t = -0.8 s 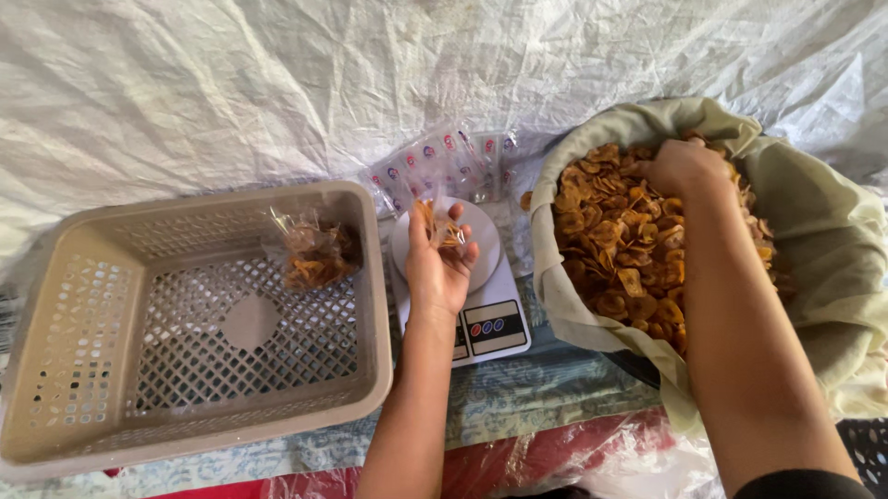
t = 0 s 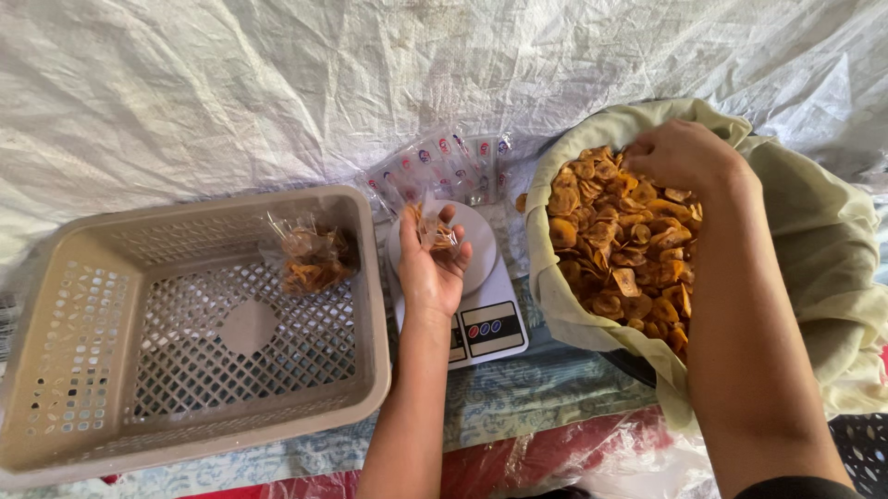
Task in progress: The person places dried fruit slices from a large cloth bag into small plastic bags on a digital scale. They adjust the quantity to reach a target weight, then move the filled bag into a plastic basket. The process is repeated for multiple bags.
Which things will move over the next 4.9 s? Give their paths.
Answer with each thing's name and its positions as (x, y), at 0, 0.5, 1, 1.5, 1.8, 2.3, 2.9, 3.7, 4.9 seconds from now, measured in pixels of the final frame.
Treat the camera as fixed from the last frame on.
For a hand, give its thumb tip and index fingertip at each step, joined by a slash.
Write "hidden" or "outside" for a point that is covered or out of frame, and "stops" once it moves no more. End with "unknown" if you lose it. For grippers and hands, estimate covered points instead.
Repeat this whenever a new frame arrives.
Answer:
small bunch of dried fruit slices: hidden hidden hidden hidden hidden (568, 183) (574, 173) (452, 224) hidden
left hand: (403, 213)/(431, 205) (408, 213)/(432, 202) (418, 213)/(442, 206) (405, 216)/(434, 205) (403, 213)/(432, 202) (402, 213)/(431, 203) (405, 215)/(432, 205) (389, 227)/(399, 207) (396, 220)/(414, 211)
right hand: (626, 162)/(629, 159) (600, 177)/(604, 159) (501, 183)/(489, 173) (451, 194)/(450, 180) (563, 167)/(576, 175) (577, 175)/(586, 173) (580, 174)/(593, 178) (459, 219)/(492, 206) (540, 144)/(548, 136)

